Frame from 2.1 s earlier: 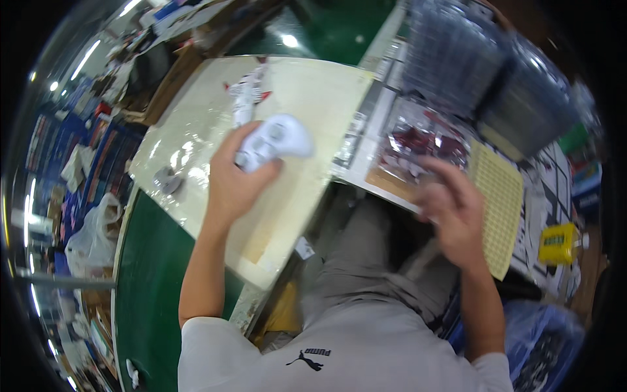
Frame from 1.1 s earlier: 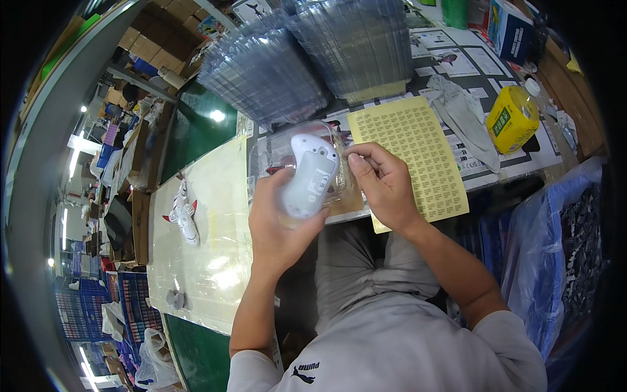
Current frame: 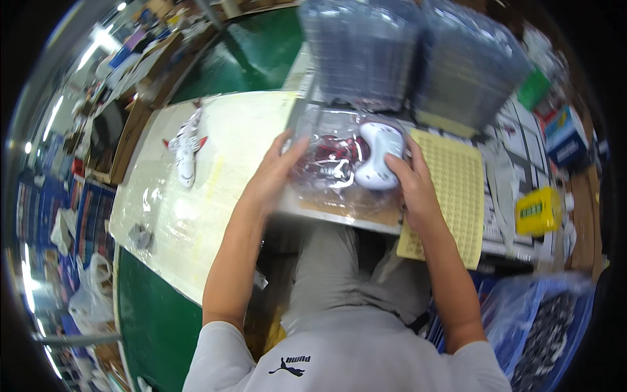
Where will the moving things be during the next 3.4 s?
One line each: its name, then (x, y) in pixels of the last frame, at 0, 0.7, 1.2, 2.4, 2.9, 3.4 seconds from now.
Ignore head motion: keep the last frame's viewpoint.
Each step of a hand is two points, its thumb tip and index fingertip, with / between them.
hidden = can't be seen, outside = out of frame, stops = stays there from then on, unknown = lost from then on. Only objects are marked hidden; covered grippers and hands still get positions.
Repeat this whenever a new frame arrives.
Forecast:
white game controller: (379, 156) (238, 42) (255, 32) (255, 32) hidden hidden
clear blister pack with red toy shark: (345, 159) (234, 59) (275, 35) stops
red and white toy shark body: (186, 149) (186, 149) (186, 149) (261, 235) (295, 254) (310, 228)
red and white toy shark tail: (196, 116) (196, 116) (196, 116) (323, 166) (359, 204) (372, 227)
left hand: (304, 137)/(296, 131) (225, 62)/(211, 79) (179, 98)/(160, 101) (268, 259)/(278, 191) (313, 267)/(317, 218) (267, 198)/(338, 196)
right hand: (388, 154)/(396, 136) (362, 9)/(385, 13) (375, 16)/(381, 10) (307, 211)/(307, 190) (359, 229)/(355, 231) (359, 253)/(350, 227)

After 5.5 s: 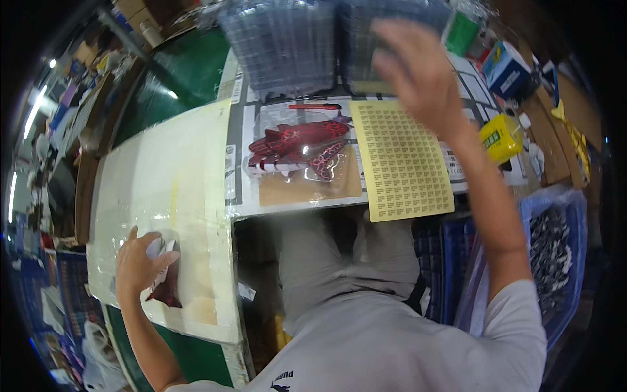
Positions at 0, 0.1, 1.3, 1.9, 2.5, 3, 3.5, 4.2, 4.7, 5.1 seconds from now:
clear plastic blister lid: hidden hidden (366, 40) (307, 142) (299, 136) stops
white game controller: (154, 249) hidden hidden (150, 249) (149, 250) (326, 212) (416, 181) (415, 171) (411, 194) (402, 207)
light grey cloth: (457, 136) (457, 136) (457, 136) (457, 136) (457, 136) (457, 136) (460, 127) (459, 138) (426, 177) (411, 189)
left hand: (173, 256)/(154, 237) (173, 240)/(155, 218) (238, 7)/(255, 9) (261, 109)/(270, 113) (160, 249)/(147, 233) (323, 237)/(315, 177) (393, 193)/(394, 184) (410, 193)/(395, 162) (413, 217)/(402, 172) (398, 226)/(387, 177)
right hand: (369, 76)/(364, 41) (389, 26)/(388, 3) unknown

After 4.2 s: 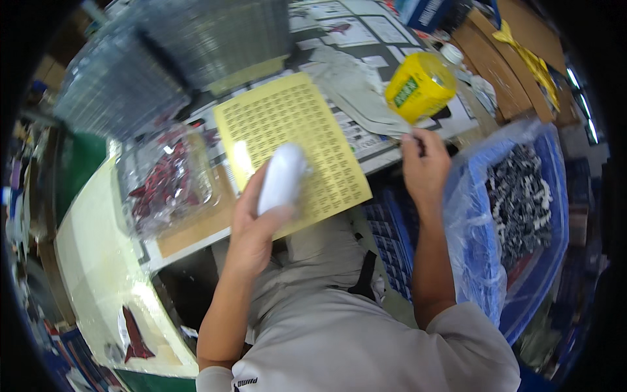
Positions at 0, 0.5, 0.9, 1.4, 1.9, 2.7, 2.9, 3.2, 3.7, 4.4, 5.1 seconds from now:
white game controller: (282, 181) (279, 217) (272, 237) (257, 244) (249, 246) (238, 255) (243, 261) (243, 259) (257, 242) (246, 254) (243, 256)
light grey cloth: (361, 100) (292, 191) (281, 209) (273, 214) (282, 228) (251, 227) (250, 194) (252, 224) (441, 160) (458, 130) (475, 174)
yellow-labelled plastic bottle: (421, 86) (421, 86) (421, 86) (421, 86) (421, 86) (421, 86) (421, 86) (421, 86) (421, 86) (425, 70) (464, 64)
left hand: (288, 208)/(275, 163) (302, 234)/(280, 179) (288, 248)/(259, 194) (281, 255)/(248, 206) (271, 254)/(240, 208) (249, 247)/(225, 199) (251, 253)/(233, 207) (256, 258)/(239, 207) (221, 226)/(251, 199) (220, 235)/(247, 205) (225, 241)/(246, 208)
right hand: (404, 136)/(409, 134) (291, 181)/(288, 159) (275, 205)/(263, 182) (270, 205)/(253, 188) (276, 192)/(256, 192) (238, 232)/(238, 206) (238, 214)/(243, 197) (244, 225)/(248, 207) (479, 93)/(463, 93) (471, 56)/(458, 55) (510, 80)/(501, 64)

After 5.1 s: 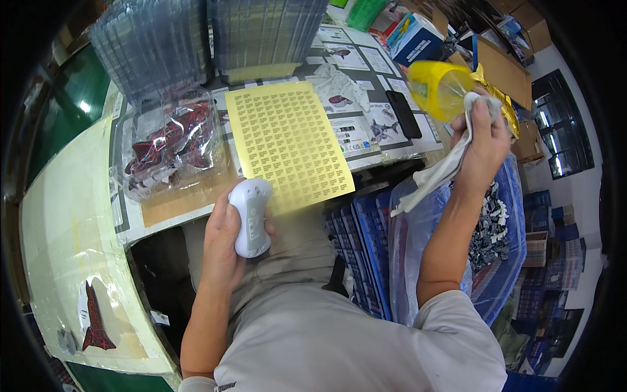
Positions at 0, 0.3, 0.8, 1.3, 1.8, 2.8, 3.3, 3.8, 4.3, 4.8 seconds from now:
white game controller: (251, 218) (256, 218) (271, 207) (269, 209) (260, 213) (254, 218) (231, 207) (240, 211) (241, 208) (238, 201)
light grey cloth: (446, 162) (424, 139) (405, 150) (296, 206) (279, 206) (264, 180) (297, 189) (289, 195) (266, 175) (259, 203)
yellow-labelled plastic bottle: (442, 90) (395, 107) (389, 106) stops
left hand: (230, 204)/(247, 182) (238, 203)/(252, 182) (289, 223)/(263, 173) (289, 233)/(263, 181) (279, 231)/(258, 187) (277, 233)/(250, 196) (194, 199)/(238, 184) (204, 200)/(248, 189) (211, 194)/(252, 189) (199, 195)/(234, 179)
right hand: (473, 99)/(469, 91) (433, 73)/(424, 78) (411, 113)/(401, 111) (275, 190)/(264, 176) (263, 205)/(265, 185) (248, 184)/(255, 179) (296, 146)/(278, 162) (291, 157)/(274, 163) (257, 169)/(251, 173) (241, 209)/(248, 169)

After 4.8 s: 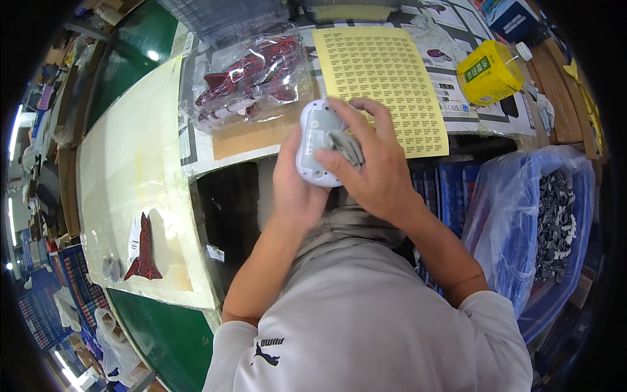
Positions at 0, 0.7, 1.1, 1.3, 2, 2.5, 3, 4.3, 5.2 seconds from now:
white game controller: (322, 142) (314, 132) (320, 140) (335, 156) (315, 133) (316, 136) (317, 137) (332, 130) (357, 163)
light grey cloth: (347, 147) (350, 180) (383, 151) (382, 173) (390, 157) (350, 179) (383, 158) (445, 159) (386, 145)
left hand: (279, 130)/(320, 118) (277, 126)/(314, 114) (284, 130)/(327, 128) (327, 168)/(314, 121) (278, 134)/(312, 116) (290, 146)/(311, 117) (288, 144)/(310, 115) (303, 134)/(330, 114) (333, 158)/(354, 135)
right hand: (325, 150)/(338, 108) (336, 171)/(344, 155) (384, 109)/(373, 116) (363, 119)/(339, 130) (399, 123)/(373, 128) (364, 143)/(352, 146) (384, 123)/(365, 126) (471, 121)/(457, 124) (379, 112)/(353, 122)

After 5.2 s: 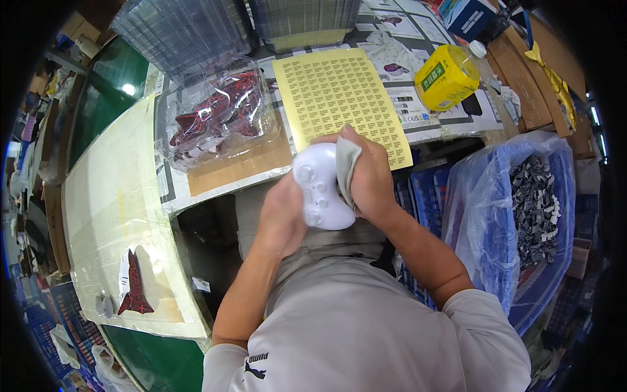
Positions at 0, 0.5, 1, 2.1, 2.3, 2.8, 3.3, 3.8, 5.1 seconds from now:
light grey cloth: (347, 167) (360, 176) (337, 177) (473, 89) (473, 101) (476, 133) (465, 132) (479, 110) (355, 194)
yellow-labelled plastic bottle: (448, 77) (448, 77) (448, 77) (446, 77) (446, 80) (502, 36) (497, 36) (453, 82) (460, 85)
left hand: (296, 186)/(317, 160) (286, 187)/(319, 167) (295, 188)/(315, 161) (283, 172)/(314, 158) (284, 174)/(315, 160) (279, 177)/(313, 165) (281, 180)/(312, 167) (284, 179)/(316, 168) (293, 186)/(315, 160)
right hand: (337, 136)/(314, 149) (364, 130)/(339, 144) (326, 158)/(316, 159) (473, 43)/(464, 41) (471, 51)/(458, 50) (470, 96)/(485, 66) (465, 104)/(476, 74) (492, 58)/(480, 52) (340, 171)/(328, 152)

